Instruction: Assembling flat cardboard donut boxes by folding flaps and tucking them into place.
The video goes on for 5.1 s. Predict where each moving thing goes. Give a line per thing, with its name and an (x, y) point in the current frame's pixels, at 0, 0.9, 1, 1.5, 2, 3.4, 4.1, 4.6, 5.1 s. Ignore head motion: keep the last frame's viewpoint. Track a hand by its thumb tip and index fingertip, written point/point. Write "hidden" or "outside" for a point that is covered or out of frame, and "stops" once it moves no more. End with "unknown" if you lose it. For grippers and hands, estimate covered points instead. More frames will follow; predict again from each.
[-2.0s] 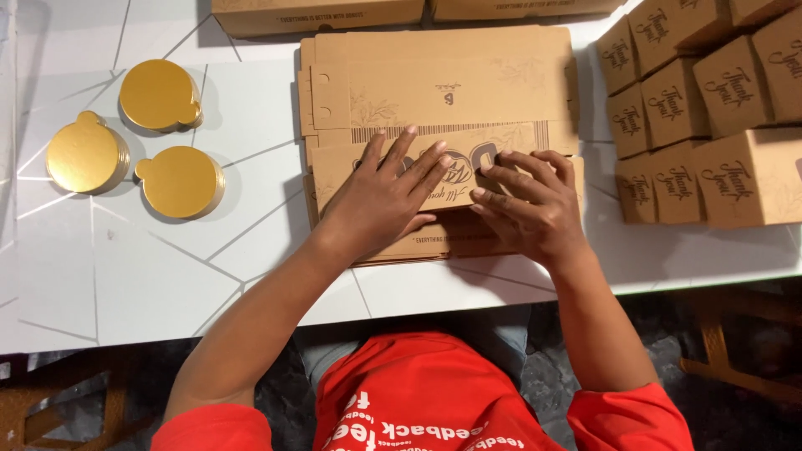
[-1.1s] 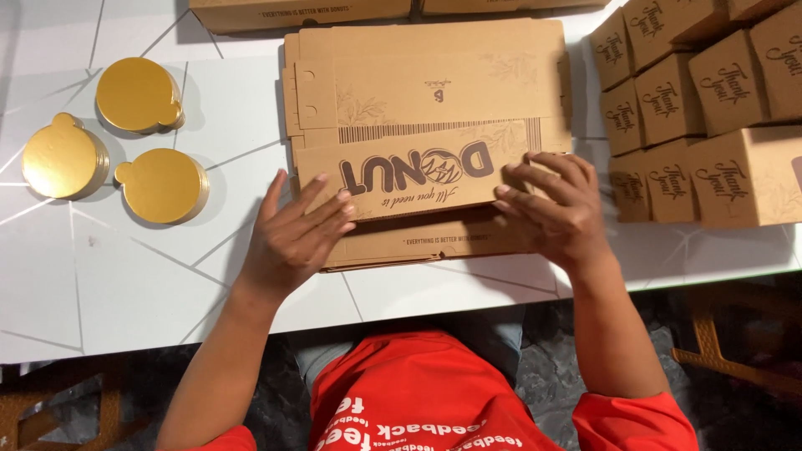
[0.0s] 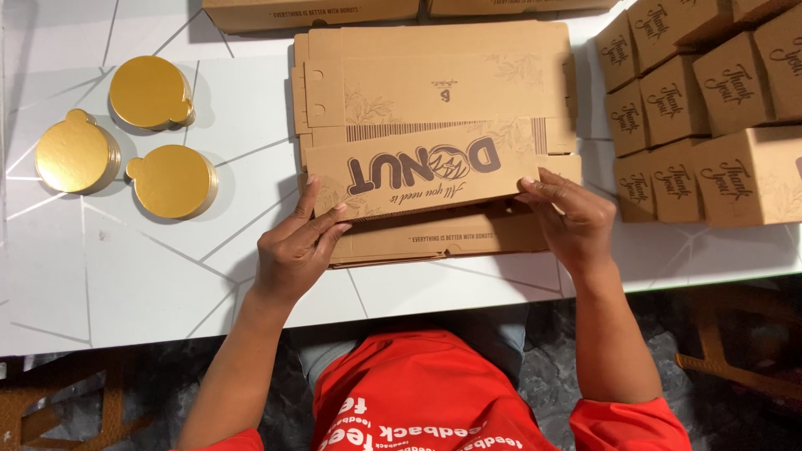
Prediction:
folded brown cardboard donut box: (422, 170) (424, 167) (423, 167) (412, 151) (396, 167) (444, 163) stops
left hand: (343, 224)/(344, 210) (352, 248)/(330, 180) (352, 247)/(331, 180) (379, 262)/(338, 202) (456, 278)/(462, 261) (383, 214)/(373, 143) (377, 218)/(367, 141) (370, 213)/(364, 138) (365, 216)/(364, 142)
right hand: (519, 193)/(518, 186) (516, 179)/(535, 168) (516, 181)/(535, 168) (489, 204)/(504, 168) (476, 252)/(481, 178) (387, 203)/(382, 188) (477, 196)/(468, 188) (381, 200)/(374, 194) (471, 193)/(470, 185)

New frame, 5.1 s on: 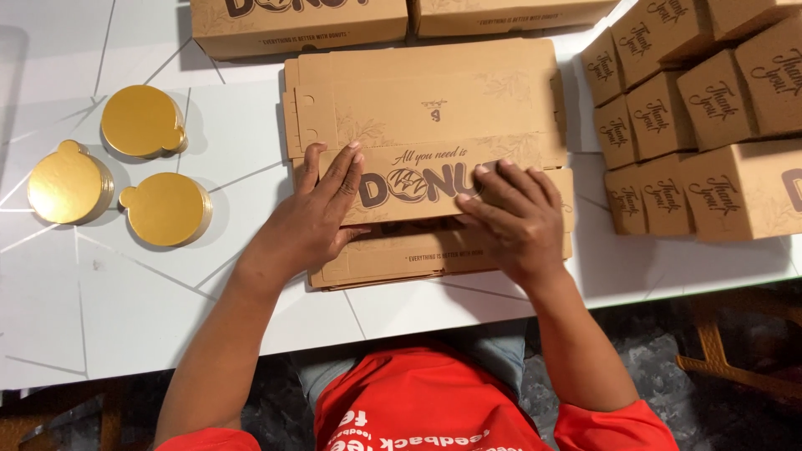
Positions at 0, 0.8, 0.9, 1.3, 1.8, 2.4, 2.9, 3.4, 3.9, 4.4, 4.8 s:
folded brown cardboard donut box: (434, 180) (432, 181) (431, 180) (433, 180) (432, 179) (442, 183) (444, 181) (439, 180) (431, 214) (421, 185) (365, 163)
left hand: (360, 236)/(357, 163) (358, 227)/(363, 161) (350, 226)/(364, 161) (350, 228)/(367, 164) (346, 230)/(364, 164) (319, 182)/(321, 142) (371, 231)/(361, 161) (358, 233)/(307, 156) (450, 278)/(400, 251) (483, 274)/(460, 286) (478, 244)/(472, 242)
right hand: (465, 210)/(463, 202) (490, 218)/(525, 140) (497, 215)/(524, 143) (494, 216)/(520, 151) (499, 216)/(520, 153) (531, 214)/(566, 144) (530, 204)/(569, 129) (540, 185)/(550, 138) (491, 178)/(504, 138) (493, 262)/(486, 203) (470, 210)/(461, 178)

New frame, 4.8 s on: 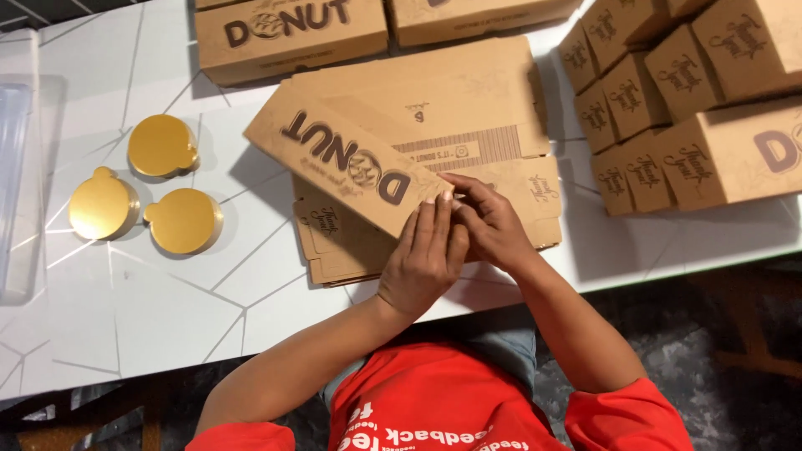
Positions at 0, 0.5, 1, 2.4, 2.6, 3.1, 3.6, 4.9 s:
folded brown cardboard donut box: (353, 163) (353, 169) (363, 168) (359, 169) (358, 167) (359, 168) (359, 165) (371, 165)
left hand: (461, 228)/(455, 227) (418, 254)/(452, 181) (401, 235)/(458, 199) (401, 230)/(464, 194) (397, 235)/(461, 194) (399, 243)/(467, 195) (392, 243)/(462, 195) (340, 207)/(377, 151)
right hand: (459, 200)/(448, 171) (456, 199)/(454, 179) (461, 201)/(462, 189) (462, 206)/(465, 193) (458, 206)/(461, 191) (458, 209)/(463, 198) (457, 211)/(463, 199) (490, 187)/(494, 176)

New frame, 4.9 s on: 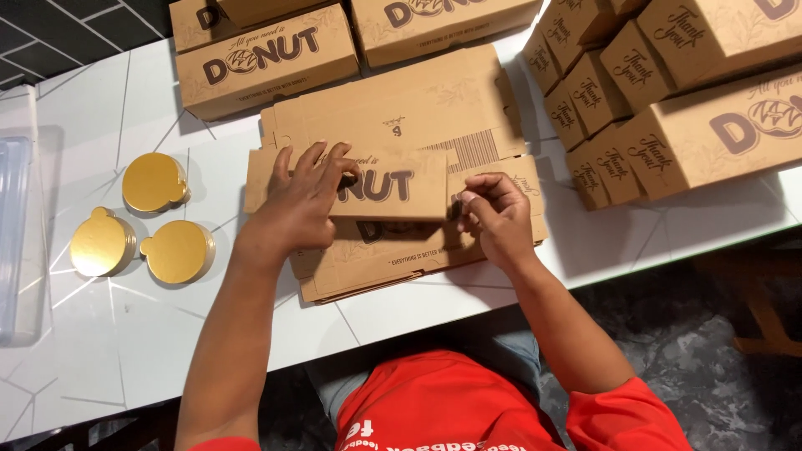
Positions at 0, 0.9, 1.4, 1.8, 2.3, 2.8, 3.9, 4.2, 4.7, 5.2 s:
folded brown cardboard donut box: (348, 184) (349, 187) (349, 188) (349, 186) (348, 186) (349, 187) (351, 186) (324, 186) (389, 198) (392, 201)
left hand: (322, 226)/(353, 170) (398, 234)/(397, 157) (400, 234)/(396, 159) (382, 232)/(397, 159) (371, 229)/(396, 159) (374, 228)/(397, 158) (380, 233)/(398, 156) (326, 234)/(317, 146) (385, 258)/(378, 173) (345, 260)/(298, 184)
right hand: (465, 195)/(469, 184) (451, 226)/(444, 214) (444, 228)/(447, 216) (439, 225)/(449, 223) (441, 224)/(453, 224) (433, 224)/(454, 226) (439, 225)/(460, 220) (434, 223)/(454, 215) (459, 218)/(489, 180) (456, 215)/(456, 167)

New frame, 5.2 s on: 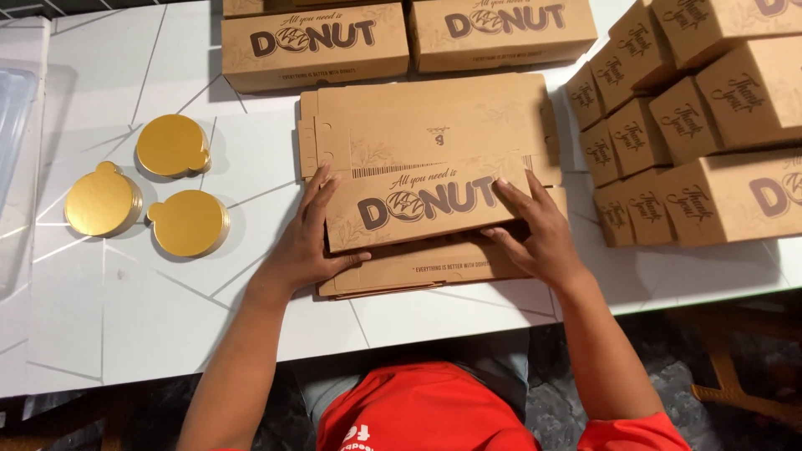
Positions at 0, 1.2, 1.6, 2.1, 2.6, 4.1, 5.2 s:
folded brown cardboard donut box: (429, 205) (429, 203) (426, 206) (429, 204) (432, 200) (441, 208) (445, 227)
left hand: (371, 257)/(340, 173) (369, 255)/(352, 190) (349, 256)/(317, 220) (362, 254)/(317, 203) (354, 255)/(332, 180) (365, 245)/(370, 191) (375, 279)/(389, 194)
right hand: (486, 229)/(497, 183) (503, 228)/(505, 185) (513, 227)/(529, 201) (508, 227)/(534, 193) (502, 235)/(517, 178) (521, 236)/(527, 185) (459, 275)/(433, 189)

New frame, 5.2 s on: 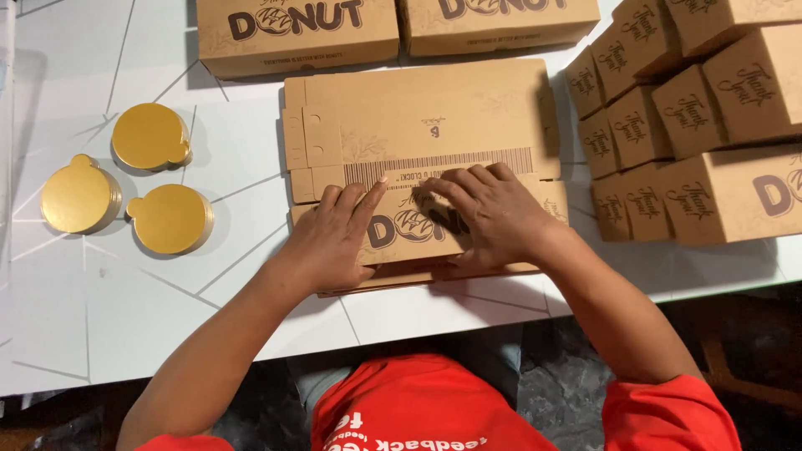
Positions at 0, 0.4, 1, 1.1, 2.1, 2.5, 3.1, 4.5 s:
left hand: (367, 275)/(381, 187) (365, 271)/(379, 180) (378, 269)/(376, 200) (379, 271)/(376, 205) (373, 272)/(362, 225) (374, 269)/(380, 245) (372, 265)/(381, 247) (381, 193)/(374, 202)
right hand: (453, 270)/(426, 182) (490, 261)/(484, 183) (501, 252)/(509, 201) (499, 251)/(507, 201) (506, 254)/(512, 201) (490, 250)/(484, 218) (438, 257)/(429, 245) (410, 190)/(412, 190)

